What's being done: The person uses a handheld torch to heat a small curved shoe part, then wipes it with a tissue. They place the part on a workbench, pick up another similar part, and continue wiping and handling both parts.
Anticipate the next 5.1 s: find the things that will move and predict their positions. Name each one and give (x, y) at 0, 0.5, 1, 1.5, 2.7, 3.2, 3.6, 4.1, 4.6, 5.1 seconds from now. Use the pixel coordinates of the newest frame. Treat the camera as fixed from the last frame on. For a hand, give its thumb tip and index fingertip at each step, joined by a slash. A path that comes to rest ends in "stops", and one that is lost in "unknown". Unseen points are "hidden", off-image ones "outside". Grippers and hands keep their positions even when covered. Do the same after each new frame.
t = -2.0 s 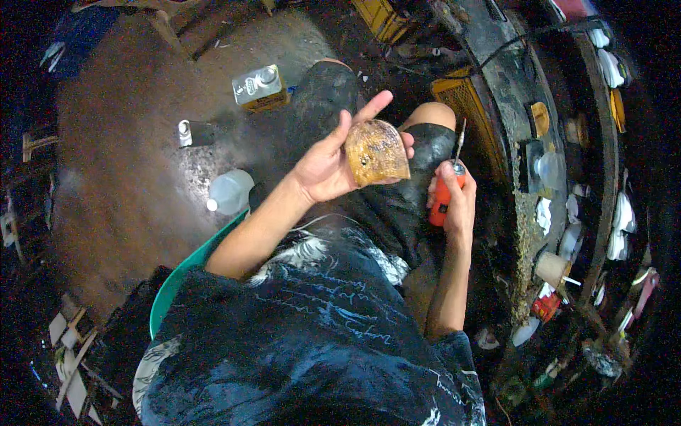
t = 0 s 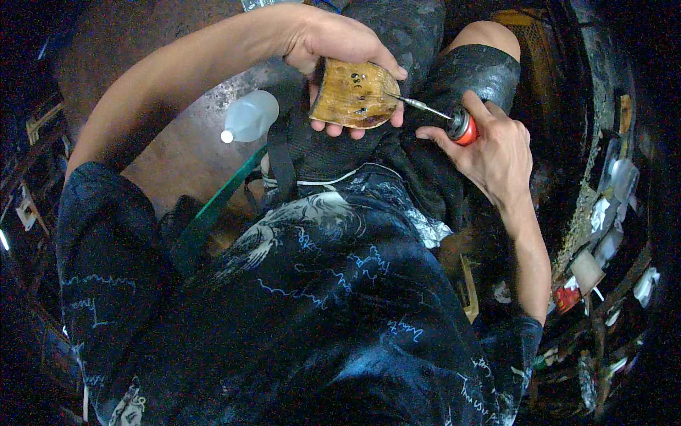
curved tan shoe heel piece: (354, 94) (363, 95) (366, 86) (372, 76) (384, 55) (387, 34) (400, 10) (399, 32) stops
orange handheld tool with metal tip: (463, 127) (464, 129) (465, 130) (467, 129) (468, 130) (470, 130) (482, 111) (476, 110) (472, 109) (470, 109)
left hand: (401, 77)/(388, 126) (405, 62)/(405, 110) (393, 40)/(417, 90) (376, 23)/(421, 63) (350, 4)/(413, 24) outside outside outside outside outside
right hand: (426, 134)/(467, 109) (425, 137)/(467, 112) (425, 135)/(468, 113) (426, 130)/(469, 107) (426, 128)/(472, 107) (428, 124)/(474, 112) (439, 91)/(477, 105) (431, 94)/(475, 107) (425, 98)/(471, 108) (424, 97)/(470, 104)

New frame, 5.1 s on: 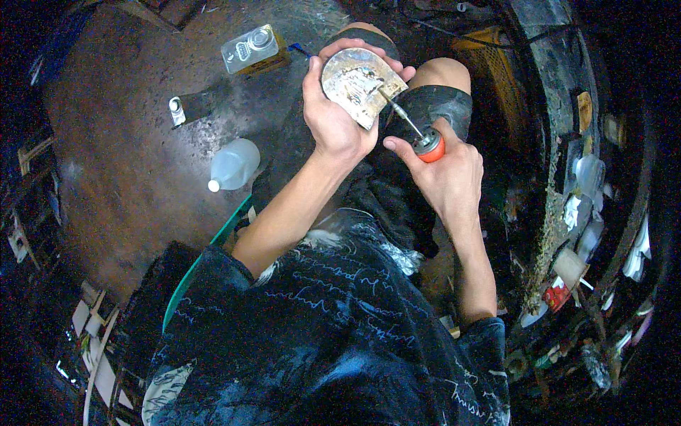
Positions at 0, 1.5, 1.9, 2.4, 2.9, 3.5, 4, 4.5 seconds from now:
curved tan shoe heel piece: (360, 85) (364, 81) (366, 77) (363, 50) (354, 79) (359, 87) (362, 83) (365, 86)
orange handheld tool with metal tip: (430, 146) (427, 153) (426, 156) (448, 151) (453, 155) (435, 146) (424, 152) (427, 147)
left hand: (307, 58)/(358, 44) (303, 56)/(358, 39) (302, 54)/(357, 35) (301, 39)/(344, 15) (305, 59)/(362, 36) (285, 63)/(363, 37) (287, 67)/(359, 34) (289, 70)/(361, 36)
right hand: (387, 142)/(431, 140) (382, 154)/(431, 141) (381, 158)/(429, 145) (403, 146)/(437, 145) (411, 148)/(442, 148) (391, 141)/(434, 140) (380, 152)/(428, 140) (381, 147)/(428, 137)

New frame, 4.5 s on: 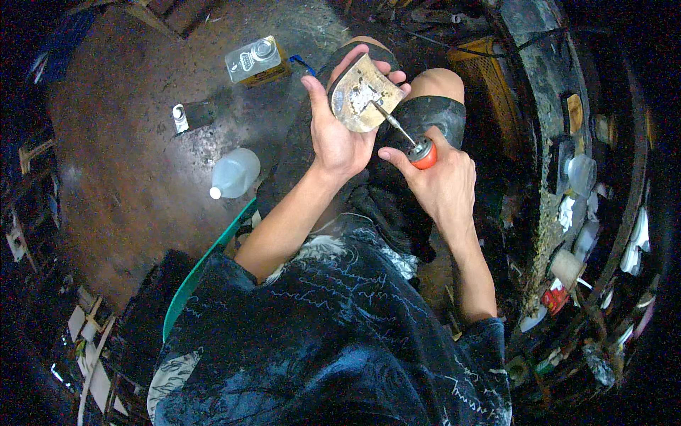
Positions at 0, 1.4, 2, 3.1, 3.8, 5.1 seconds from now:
curved tan shoe heel piece: (365, 95) (367, 96) (372, 100) (377, 108) (372, 104) (383, 114)
orange handheld tool with metal tip: (424, 153) (423, 151) (424, 147) (424, 146) (427, 146) (564, 48)
left hand: (294, 79)/(361, 48) (298, 79)/(364, 49) (305, 78)/(376, 53) (310, 79)/(388, 61) (301, 77)/(377, 55) (291, 66)/(397, 43)
right hand: (380, 153)/(425, 144) (377, 154)/(423, 143) (380, 151)/(421, 142) (381, 148)/(420, 142) (384, 147)/(426, 144) (550, 40)/(567, 39)

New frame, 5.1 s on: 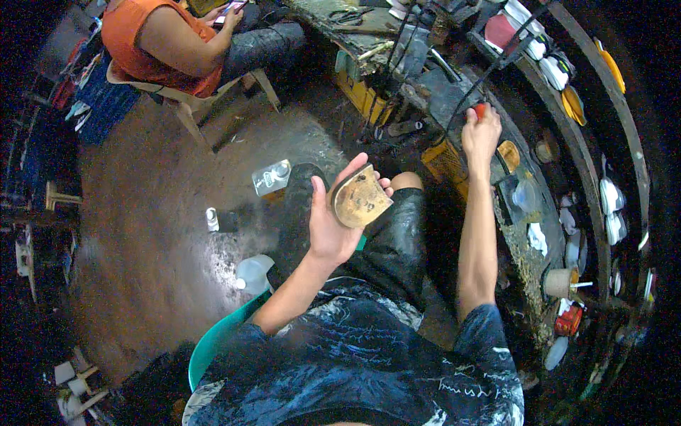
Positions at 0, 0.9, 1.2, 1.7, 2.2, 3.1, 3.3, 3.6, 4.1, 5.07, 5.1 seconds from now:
curved tan shoe heel piece: (360, 198) (382, 194) (386, 196) (379, 195) (352, 192) (361, 194) (373, 195) (398, 202) (405, 203) (397, 197) (398, 197)
orange handheld tool with metal tip: (480, 111) (479, 126) stops
left hand: (309, 174)/(362, 156) (367, 197)/(375, 155) (370, 196)/(378, 157) (336, 168)/(375, 157) (325, 166)/(362, 161) (330, 167)/(370, 160) (335, 165)/(380, 157) (352, 166)/(399, 157) (371, 185)/(395, 160) (345, 164)/(399, 152) (346, 163)/(400, 151)
right hand: (470, 111)/(483, 101) (388, 209)/(397, 186) (396, 211)/(395, 192) (416, 224)/(413, 205) (501, 262)/(515, 253) (505, 256)/(529, 257) (519, 256)/(530, 263) (463, 247)/(485, 228) (398, 237)/(435, 196) (513, 274)/(532, 280) (510, 275)/(530, 280)

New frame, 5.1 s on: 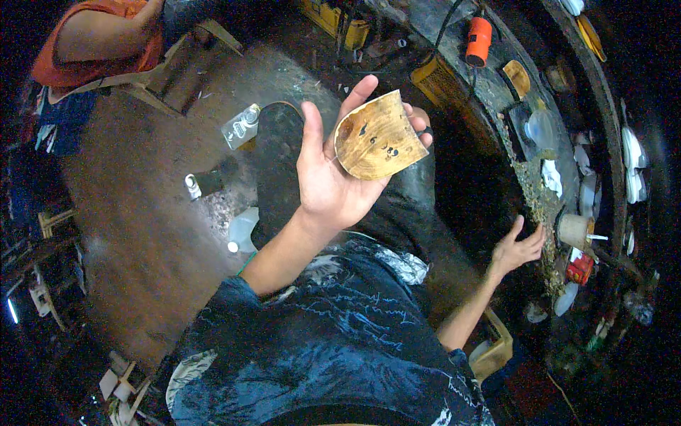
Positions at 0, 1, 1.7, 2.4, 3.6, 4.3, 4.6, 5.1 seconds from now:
curved tan shoe heel piece: (378, 137) (370, 141) (372, 143) (384, 167) (307, 143) (290, 150) (293, 151) (295, 150)
clear plastic cup on dark square base: (537, 130) (537, 130) (537, 130) (537, 130) (537, 130) (558, 123) (570, 136) (578, 152)
left hand: (301, 103)/(373, 76) (305, 112)/(370, 96) (302, 105)/(372, 82) (313, 126)/(374, 101) (263, 122)/(307, 105) (257, 134)/(294, 120) (258, 132)/(294, 119) (262, 131)/(294, 118)
right hand: (522, 216)/(543, 223) (352, 191)/(343, 178) (501, 206)/(479, 213) (417, 152)/(447, 137) (497, 172)/(525, 164) (547, 115)/(588, 136) (562, 128)/(594, 148) (572, 143)/(599, 166)

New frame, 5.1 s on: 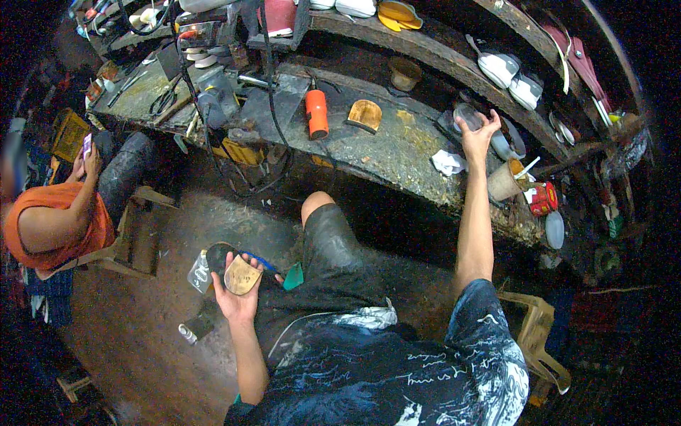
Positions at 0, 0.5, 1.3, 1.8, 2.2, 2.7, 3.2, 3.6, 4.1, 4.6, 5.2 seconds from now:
curved tan shoe heel piece: (243, 276) (244, 274) (243, 276) (243, 274) (263, 266) (387, 197) (329, 227) (277, 263) (282, 264) (280, 264) (280, 242)
round tub of yellow glue: (403, 78) (403, 78) (405, 79) (392, 134) stops
round yellowish lid: (405, 68) (405, 68) (406, 69) (399, 114) (397, 125) (414, 114) (417, 134) stops
small glue brush: hidden hidden hidden hidden hidden hidden hidden (523, 170) (536, 169) (553, 170) (510, 197)
left hand: (212, 272)/(230, 252) (214, 271)/(232, 252) (213, 273)/(231, 252) (214, 271)/(232, 252) (237, 252)/(256, 233) (385, 161)/(384, 156) (298, 192)/(341, 188) (247, 246)/(275, 231) (256, 246)/(283, 235) (255, 248)/(281, 237) (249, 232)/(283, 208)
right hand: (455, 117)/(492, 109) (399, 113)/(442, 101) (388, 71)/(430, 77) (382, 128)/(414, 105) (389, 138)/(404, 120) (423, 117)/(413, 119) (461, 149)/(468, 139) (523, 170)/(528, 175) (534, 164)/(538, 171) (551, 165)/(549, 172) (520, 199)/(521, 198)

